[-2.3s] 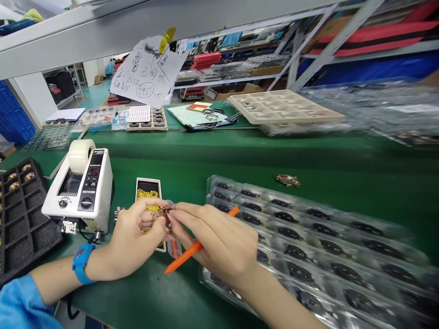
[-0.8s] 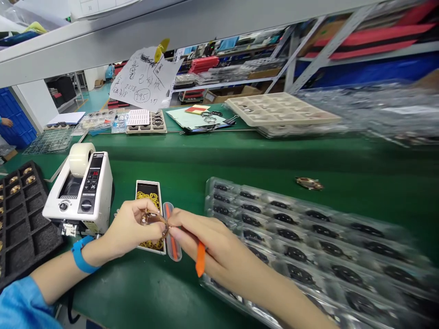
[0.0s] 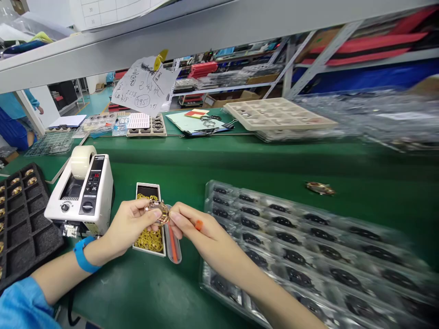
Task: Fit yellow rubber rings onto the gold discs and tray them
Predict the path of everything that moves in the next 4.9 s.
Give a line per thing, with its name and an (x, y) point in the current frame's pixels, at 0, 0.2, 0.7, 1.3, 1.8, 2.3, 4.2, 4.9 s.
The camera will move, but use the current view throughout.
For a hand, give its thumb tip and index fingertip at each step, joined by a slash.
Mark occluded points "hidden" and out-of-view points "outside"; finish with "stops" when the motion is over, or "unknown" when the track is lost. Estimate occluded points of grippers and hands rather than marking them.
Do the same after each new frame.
orange plastic stick: (197, 225) (201, 222) (217, 219) (200, 216) (191, 215) (192, 212) hidden hidden
gold watch case: (158, 213) (159, 210) (185, 198) (174, 203) (168, 213) (171, 215) hidden (178, 178)
gold watch case: hidden hidden outside outside hidden hidden outside (37, 260)
left hand: (170, 209)/(162, 220) (159, 211)/(163, 221) (121, 244)/(125, 240) (86, 230)/(88, 242) (167, 216)/(155, 230) (164, 217)/(150, 231) (0, 266)/(6, 269) (67, 229)/(79, 222)
right hand: (169, 209)/(181, 235) (169, 207)/(184, 236) (176, 219)/(181, 218) (171, 219)/(172, 222) (176, 211)/(178, 226) (177, 212)/(177, 225) unknown

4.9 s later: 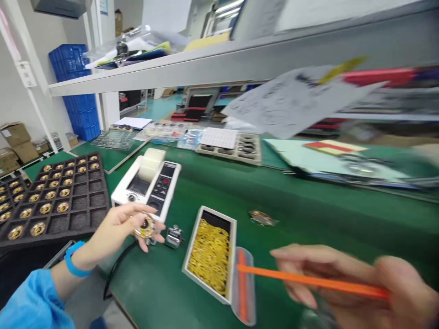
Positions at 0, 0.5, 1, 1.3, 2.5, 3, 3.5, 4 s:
orange plastic stick: hidden outside outside outside hidden (326, 301) (407, 313) (423, 296)
gold watch case: (145, 226) (290, 230) (264, 225) (269, 227) (279, 254) (285, 261) (259, 232) (253, 222)
yellow rubber ring: hidden hidden hidden hidden hidden (260, 257) (285, 267) hidden
left hand: (145, 213)/(150, 212) (264, 224)/(284, 216) (245, 214)/(268, 216) (254, 224)/(267, 217) (289, 265)/(277, 257) (263, 273)/(293, 254) (249, 244)/(262, 227) (256, 233)/(258, 216)

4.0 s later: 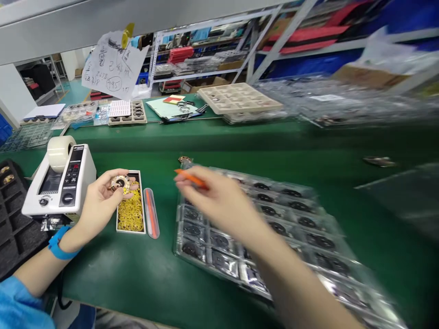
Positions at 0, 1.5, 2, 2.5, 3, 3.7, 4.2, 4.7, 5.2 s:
orange plastic stick: (192, 179) hidden (162, 177) (162, 180) (151, 188) (154, 185) (155, 219) stops
gold watch case: (120, 184) (132, 190) (133, 185) (133, 186) (130, 188) (129, 192) (128, 190) (128, 195) (129, 198)
left hand: (129, 188)/(129, 174) (135, 200)/(142, 176) (133, 198)/(137, 170) (138, 198)/(140, 174) (137, 193)/(133, 179) (132, 191)/(134, 186) (137, 190)/(126, 191) (136, 199)/(138, 187) (130, 200)/(138, 189)

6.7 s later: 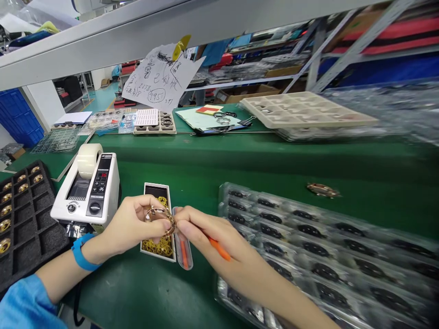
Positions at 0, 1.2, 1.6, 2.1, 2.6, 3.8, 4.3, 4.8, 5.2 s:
orange plastic stick: (216, 246) (204, 216) (199, 204) (202, 207) (205, 210) (207, 217) (206, 213) (195, 219) (207, 230)
gold watch case: (160, 221) (173, 210) (169, 195) (169, 196) (168, 199) (176, 217) (173, 210) (162, 226) (181, 233)
round dark watch cover: (160, 220) hidden (167, 196) (167, 197) (166, 199) (176, 217) (173, 210) (162, 226) (181, 233)
left hand: (178, 227)/(162, 220) (162, 216)/(174, 206) (80, 239)/(99, 247) (75, 237)/(78, 263) (88, 232)/(85, 244) (169, 219)/(152, 233) (160, 206)/(144, 213) (190, 242)/(194, 227) (173, 257)/(174, 203)
right hand: (177, 219)/(181, 246) (169, 205)/(177, 221) (170, 203)/(176, 208) (171, 208)/(175, 211) (174, 208)/(179, 212) (189, 217)/(189, 228) (186, 212)/(186, 224) (179, 225)/(168, 227) (199, 236)/(188, 236)

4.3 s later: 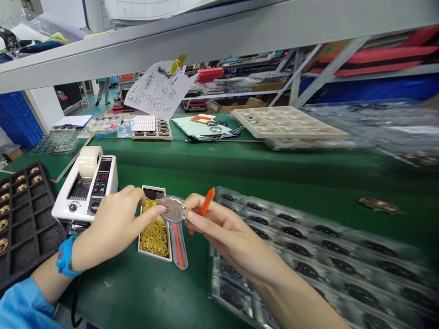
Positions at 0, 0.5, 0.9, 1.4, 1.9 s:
orange plastic stick: (202, 211) (193, 217) (203, 225) (170, 172) (163, 177)
gold watch case: (172, 209) (161, 223) (180, 228) (155, 170) (143, 177)
round dark watch cover: (172, 209) (161, 223) (180, 228) hidden hidden
left hand: (160, 205)/(144, 212) (188, 238)/(191, 224) (173, 251)/(173, 201) (74, 227)/(60, 210) (101, 224)/(84, 202)
right hand: (185, 209)/(183, 222) (178, 222)/(167, 225) (197, 229)/(185, 232) (158, 173)/(155, 176) (151, 177)/(151, 179)

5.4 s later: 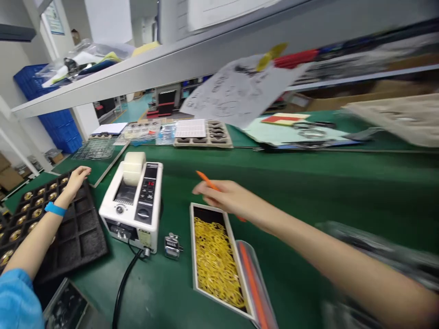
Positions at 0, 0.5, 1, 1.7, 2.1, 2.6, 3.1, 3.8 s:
orange plastic stick: (220, 196) (273, 221) outside outside outside outside outside (311, 322)
gold watch case: hidden (62, 193) (106, 176) (297, 245) (276, 243) (285, 251) (269, 253) (274, 261)
left hand: (92, 170)/(91, 169) (70, 184)/(68, 182) (105, 176)/(102, 168) (266, 239)/(265, 214) (256, 239)/(254, 215) (282, 258)/(255, 226) (266, 256)/(258, 234) (259, 263)/(261, 248)

